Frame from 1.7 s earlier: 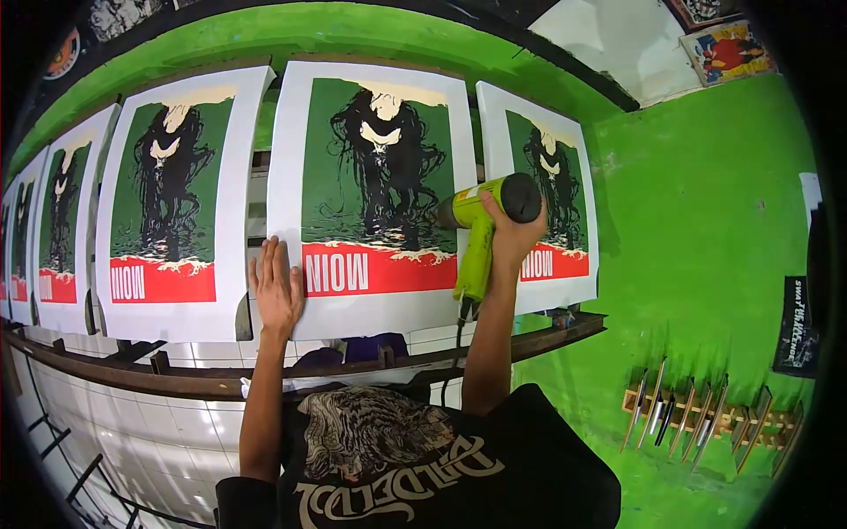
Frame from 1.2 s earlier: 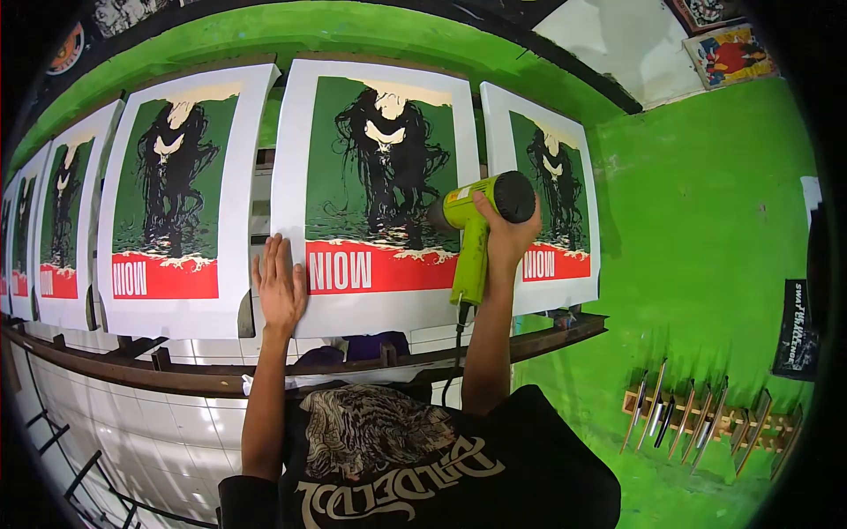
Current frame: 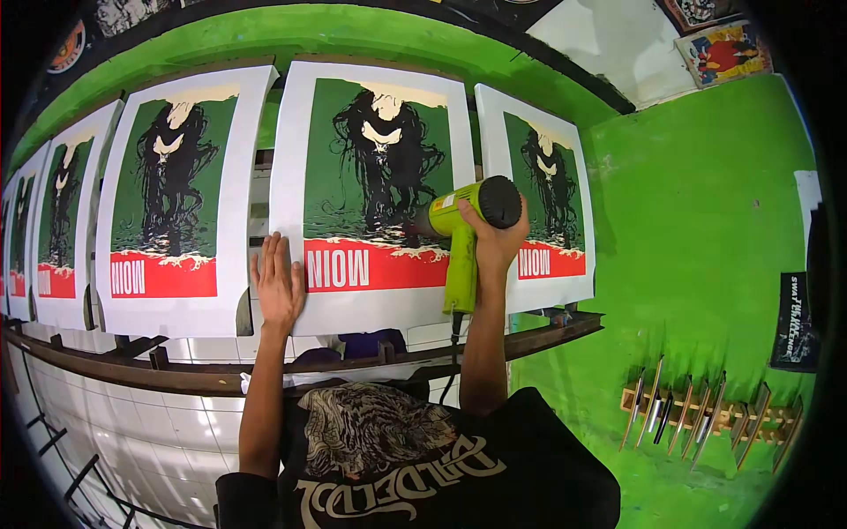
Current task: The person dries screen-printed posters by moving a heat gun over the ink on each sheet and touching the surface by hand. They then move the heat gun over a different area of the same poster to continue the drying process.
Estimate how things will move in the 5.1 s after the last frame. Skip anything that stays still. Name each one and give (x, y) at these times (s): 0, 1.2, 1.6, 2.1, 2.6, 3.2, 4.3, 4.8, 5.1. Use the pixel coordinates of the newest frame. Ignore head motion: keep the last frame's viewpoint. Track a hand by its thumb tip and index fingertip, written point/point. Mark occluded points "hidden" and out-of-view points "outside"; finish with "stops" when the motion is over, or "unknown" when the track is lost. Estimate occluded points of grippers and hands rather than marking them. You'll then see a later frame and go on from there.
lime green heat gun: (464, 224) (469, 237) (473, 243) (484, 250) (498, 257) (502, 259) (494, 259) (490, 258) (485, 257)
right hand: (459, 200)/(491, 187) (462, 216)/(495, 204) (467, 223)/(500, 211) (483, 229)/(514, 219) (500, 233)/(529, 227) (502, 237)/(531, 230) (493, 236)/(524, 228) (488, 236)/(520, 227) (484, 236)/(516, 226)

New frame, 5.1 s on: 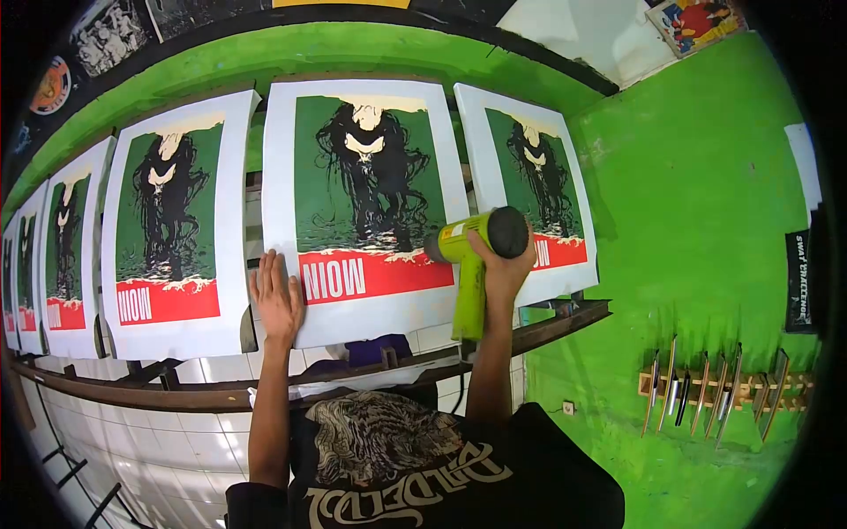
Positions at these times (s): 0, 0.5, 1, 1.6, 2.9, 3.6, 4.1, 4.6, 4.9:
lime green heat gun: (472, 251) (468, 250) (471, 250) (486, 252) (488, 238) (483, 237) (477, 235) (467, 233) (462, 232)
right hand: (468, 230)/(500, 217) (462, 232)/(495, 215) (462, 235)/(495, 216) (483, 235)/(511, 220) (485, 219)/(515, 207) (476, 219)/(509, 206) (472, 218)/(503, 204) (459, 217)/(491, 201) (453, 218)/(486, 200)

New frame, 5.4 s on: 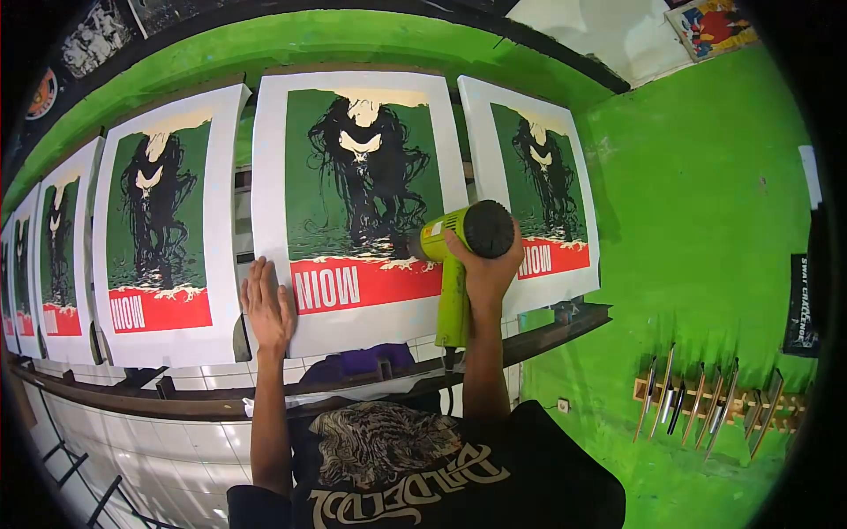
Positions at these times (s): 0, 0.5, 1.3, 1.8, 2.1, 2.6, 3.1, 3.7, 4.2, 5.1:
lime green heat gun: (457, 246) (454, 239) (454, 230) (452, 224) (454, 222) (474, 230) (487, 237) (488, 235) (490, 227) (479, 219)
right hand: (446, 233)/(483, 212) (443, 224)/(481, 204) (444, 211)/(483, 193) (441, 207)/(480, 188) (446, 205)/(482, 187) (470, 210)/(503, 198) (488, 216)/(516, 206) (489, 210)/(519, 203) (492, 203)/(520, 196) (476, 190)/(510, 183)

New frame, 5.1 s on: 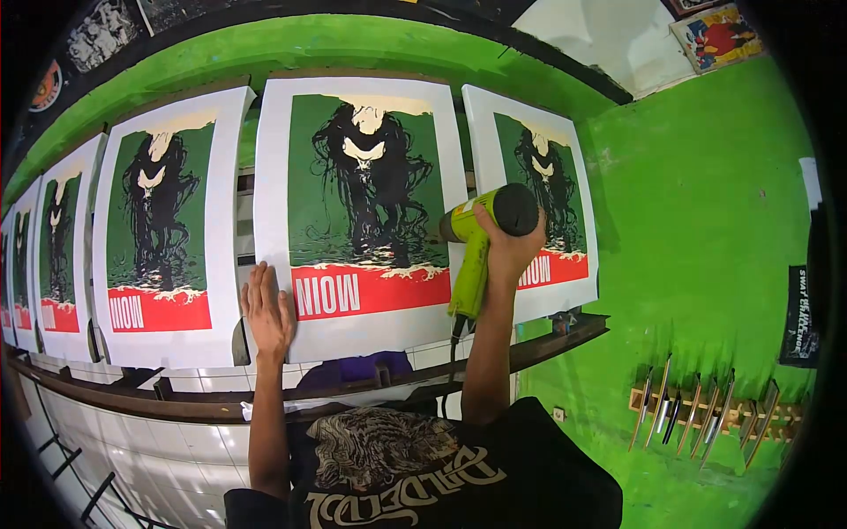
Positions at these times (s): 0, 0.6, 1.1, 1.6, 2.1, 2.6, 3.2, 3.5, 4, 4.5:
lime green heat gun: (480, 230) (465, 232) (457, 232) (454, 231) (446, 225) (450, 226) (451, 238) (448, 246) (443, 254) (444, 257)
right hand: (479, 202)/(513, 195) (458, 212)/(489, 197) (449, 213)/(482, 197) (446, 210)/(481, 195) (438, 207)/(473, 189) (442, 208)/(477, 192) (438, 222)/(475, 203) (437, 230)/(471, 211) (433, 238)/(468, 217) (434, 241)/(469, 220)

